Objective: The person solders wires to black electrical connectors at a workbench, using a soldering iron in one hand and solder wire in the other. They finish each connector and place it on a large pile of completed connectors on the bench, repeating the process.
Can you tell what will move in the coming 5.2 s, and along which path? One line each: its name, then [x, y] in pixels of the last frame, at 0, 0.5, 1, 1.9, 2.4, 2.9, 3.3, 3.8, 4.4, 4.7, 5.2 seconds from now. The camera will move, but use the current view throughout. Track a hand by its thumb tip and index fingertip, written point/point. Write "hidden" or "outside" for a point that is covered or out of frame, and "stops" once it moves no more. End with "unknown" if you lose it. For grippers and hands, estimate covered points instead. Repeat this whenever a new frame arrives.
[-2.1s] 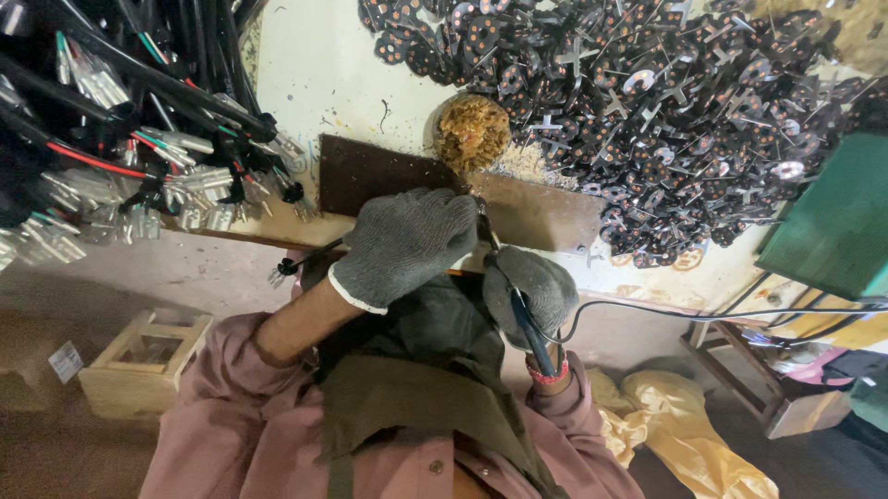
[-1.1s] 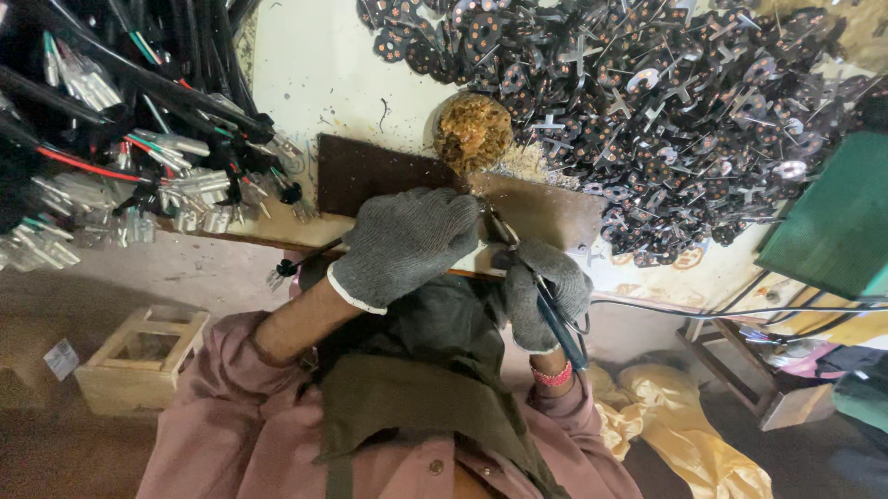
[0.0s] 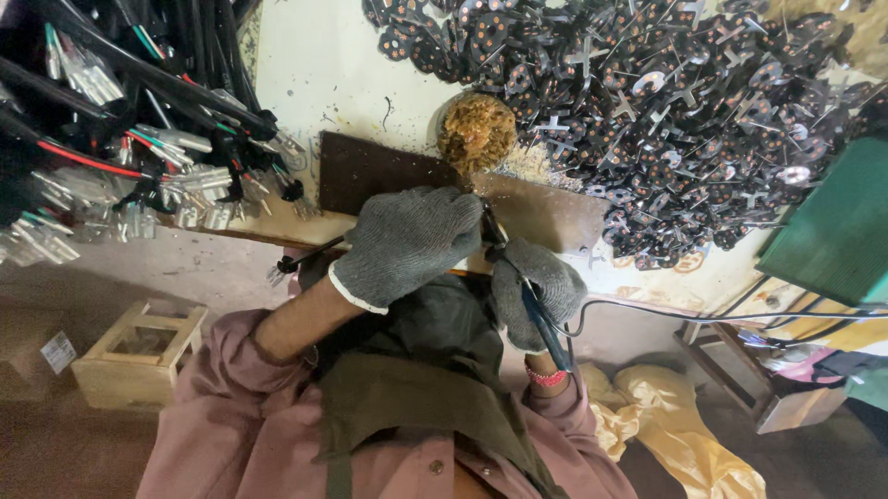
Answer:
soldering iron with blue handle: [530, 294] [524, 300] [524, 305] [529, 306] [560, 298] [569, 325] [531, 287] [509, 260] [496, 316] [524, 296] [532, 299]
black cable with red and green wires: [327, 245] [327, 244] [326, 245] [327, 246] [327, 243] [314, 240] [315, 239] [318, 241] [324, 261] [444, 238] [445, 244]
small round black connector: [483, 202] [484, 207] [485, 213] [483, 211] [480, 207] [467, 217] [467, 221] [466, 215] [465, 206] [458, 202] [457, 232]
left hand: [474, 228]/[462, 222] [473, 237]/[462, 225] [472, 235]/[461, 226] [471, 238]/[464, 222] [470, 231]/[470, 219] [454, 239]/[456, 226] [455, 241]/[447, 231] [465, 239]/[455, 227] [463, 222]/[444, 214] [451, 245]/[420, 220] [445, 269]/[445, 254]
right hand: [499, 268]/[512, 251] [494, 282]/[506, 261] [495, 283]/[507, 266] [505, 285]/[518, 264] [525, 269]/[535, 261] [555, 276]/[537, 289] [513, 250]/[521, 237] [479, 212]/[516, 204] [468, 259]/[490, 261] [467, 259]/[517, 242] [467, 264]/[503, 243]

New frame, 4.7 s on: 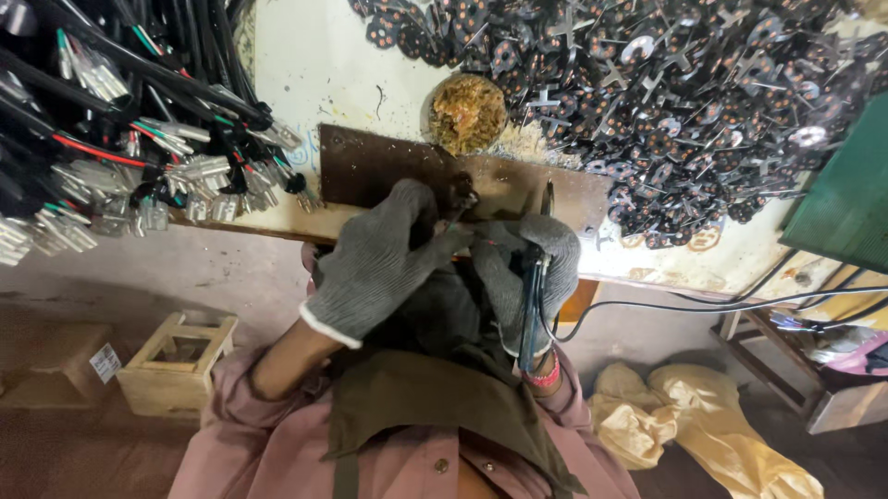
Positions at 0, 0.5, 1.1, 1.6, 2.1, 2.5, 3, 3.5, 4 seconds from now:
soldering iron with blue handle: [536, 284] [542, 286] [538, 273] [559, 271] [520, 265] [516, 262] [516, 257] [530, 297] [516, 293]
black cable with red and green wires: [451, 229] [452, 234] [462, 240] [401, 132] [451, 231] [319, 247] [326, 255] [326, 254] [330, 260]
small round black connector: [462, 191] [462, 221] [461, 213] [396, 96] [452, 206] [469, 200] stops
left hand: [457, 234]/[425, 211] [452, 257]/[451, 243] [446, 258]/[448, 242] [423, 159]/[411, 152] [451, 250]/[446, 235] [454, 230]/[460, 209] [457, 223]/[456, 194] [461, 210]/[456, 190] [460, 227]/[462, 203]
right hand: [477, 250]/[525, 230] [476, 254]/[510, 230] [482, 251]/[526, 219] [514, 227]/[554, 219] [478, 238]/[507, 220] [486, 226]/[499, 209] [468, 227]/[491, 199] [508, 265]/[511, 245] [490, 278]/[499, 252]

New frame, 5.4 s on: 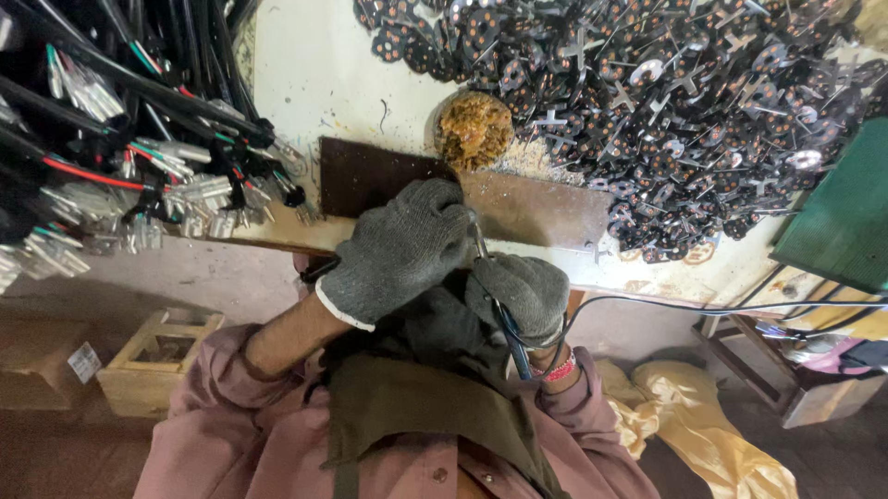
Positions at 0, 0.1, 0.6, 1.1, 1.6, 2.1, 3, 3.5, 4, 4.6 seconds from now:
soldering iron with blue handle: [502, 308] [505, 306] [506, 301] [505, 309] [580, 291] [551, 212] [510, 270] [570, 293] [544, 225] [565, 265]
black cable with red and green wires: [326, 268] [327, 267] [324, 268] [322, 270] [321, 268] [297, 269] [305, 264] [324, 265] [310, 265] [312, 267]
small round black connector: [472, 216] [470, 215] [470, 213] [470, 210] [470, 207] [437, 200] [449, 199] [472, 215] [449, 208] [456, 207]
small round black connector: hidden hidden hidden hidden hidden hidden hidden hidden [517, 148] [523, 198]
left hand: [462, 239]/[458, 224] [461, 234]/[458, 223] [458, 235]/[459, 214] [460, 247]/[459, 226] [457, 223]/[452, 214] [430, 221]/[431, 205] [440, 207]/[435, 201] [465, 234]/[463, 214] [442, 220]/[439, 209] [448, 217]/[437, 211]
right hand: [472, 295]/[482, 270] [476, 282]/[488, 268] [475, 276]/[488, 264] [478, 274]/[487, 268] [553, 263]/[566, 255] [531, 163]/[558, 146] [506, 228]/[514, 199] [547, 256]/[557, 242] [506, 169]/[547, 150] [525, 212]/[553, 191]

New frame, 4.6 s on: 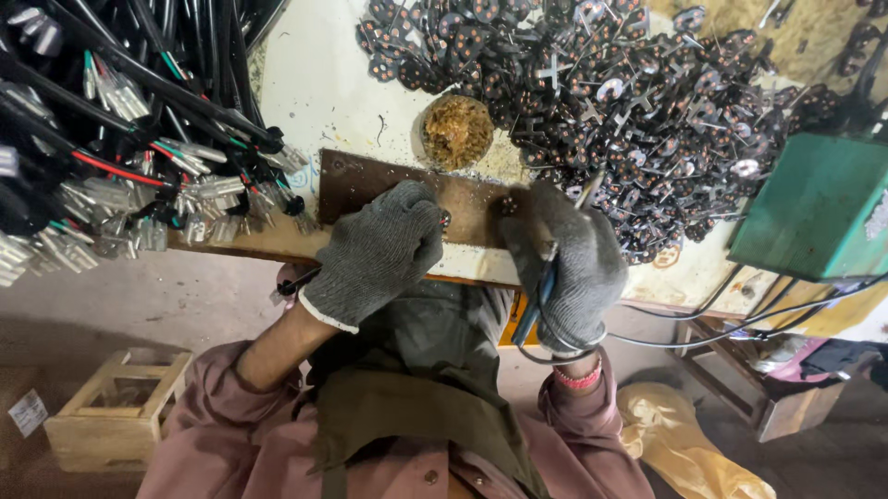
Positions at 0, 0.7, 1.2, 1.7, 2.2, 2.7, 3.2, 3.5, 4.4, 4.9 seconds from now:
soldering iron with blue handle: [549, 266] [557, 354] [529, 286] [538, 273] [546, 261] [596, 326] [539, 306] [596, 315] [516, 296] [492, 305]
black cable with red and green wires: [305, 279] [320, 279] [389, 262] hidden hidden hidden hidden hidden hidden hidden
black cable with red and green wires: hidden hidden hidden hidden hidden hidden [170, 94] [469, 280] [429, 274] [407, 261]
small round black connector: [444, 219] [462, 233] [446, 240] hidden hidden hidden hidden hidden hidden hidden
left hand: [437, 229]/[427, 223] [453, 252]/[453, 229] [391, 262]/[377, 225] [611, 340]/[630, 298] [144, 73]/outside [129, 17]/outside [205, 129]/[234, 87] [459, 303]/[471, 269] [434, 282]/[437, 258] [426, 269]/[429, 253]
right hand: [509, 220]/[535, 198] [524, 288]/[530, 276] [493, 241]/[515, 243] [530, 242]/[553, 236] [522, 224]/[538, 216] [585, 277]/[601, 263] [536, 291]/[546, 245] [549, 267]/[540, 243] [460, 270]/[504, 249] [445, 280]/[473, 247]

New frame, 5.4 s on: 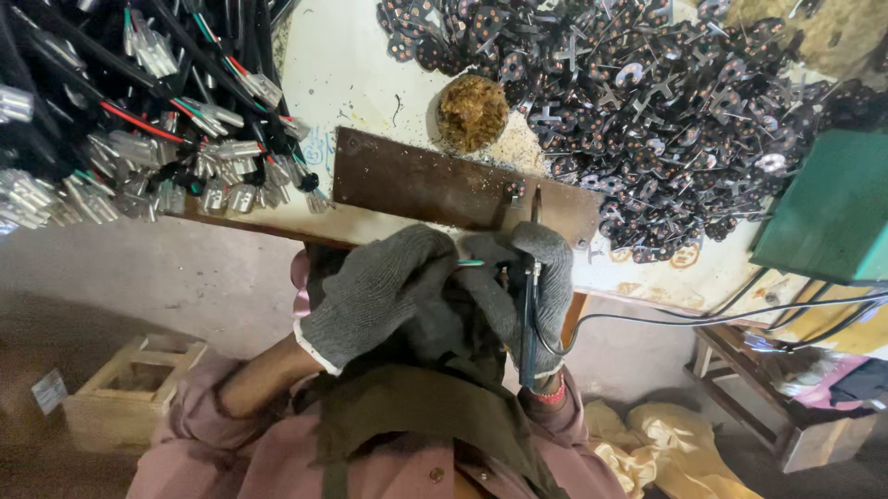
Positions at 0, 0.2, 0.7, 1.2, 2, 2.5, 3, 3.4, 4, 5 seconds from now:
soldering iron with blue handle: [531, 291] [533, 301] [543, 290] [530, 270] [527, 312] [512, 300] [518, 300] [502, 305] [515, 308] [573, 336]
black cable with red and green wires: [451, 265] [446, 280] [451, 260] [420, 170] [447, 227] [323, 259] [317, 264] [318, 263] [321, 262] [299, 256]
small round black connector: [511, 191] [511, 191] [511, 191] [503, 201] [475, 201] [476, 200] [475, 202] [476, 201] [476, 199] [447, 204]
left hand: [438, 268]/[439, 253] [442, 277]/[453, 255] [464, 264]/[464, 254] [439, 161]/[429, 152] [459, 220]/[448, 216] [466, 228]/[461, 210] [463, 243]/[470, 214] [464, 239]/[466, 222] [465, 236]/[464, 221] [443, 224]/[440, 211]
right hand: [470, 283]/[521, 244] [471, 279]/[523, 239] [481, 267]/[528, 236] [492, 236]/[534, 220] [547, 296]/[534, 270] [496, 286]/[510, 253] [486, 286]/[505, 255] [475, 298]/[491, 268] [529, 287]/[512, 275] [577, 328]/[564, 288]

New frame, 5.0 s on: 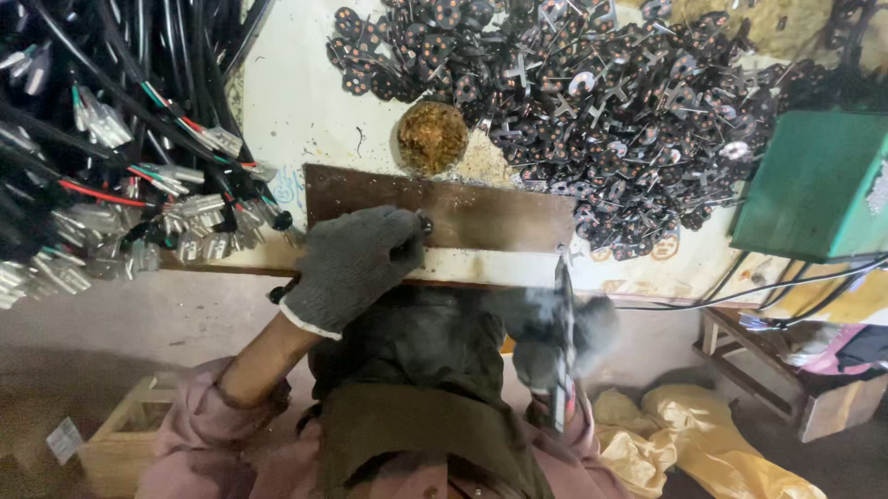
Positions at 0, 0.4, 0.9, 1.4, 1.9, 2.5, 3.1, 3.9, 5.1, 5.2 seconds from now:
soldering iron with blue handle: [563, 340] [528, 294] [478, 275] [467, 307] [512, 305] [526, 287] [521, 291] [526, 291] [495, 281] [489, 284]
black cable with red and green wires: [286, 290] [309, 290] [308, 288] [431, 234] [442, 259] [448, 263] [443, 265] [393, 117] [443, 236] [441, 238]
small round black connector: [425, 223] [448, 229] [447, 227] [447, 225] [446, 233] [452, 243] [436, 235] [383, 90] [447, 226] [444, 228]
left hand: [425, 241]/[421, 229] [443, 248]/[435, 241] [449, 251]/[435, 240] [442, 233]/[424, 228] [420, 282]/[437, 255] [447, 272]/[451, 264] [431, 277]/[432, 263] [395, 127]/[385, 118] [439, 248]/[432, 235] [438, 247]/[430, 236]
right hand: [567, 331]/[550, 292] [542, 302]/[524, 305] [459, 243]/[472, 234] [434, 286]/[454, 262] [468, 281]/[497, 259] [467, 270]/[515, 244] [499, 265]/[508, 237] [484, 254]/[516, 249] [462, 246]/[465, 227] [454, 252]/[459, 226]

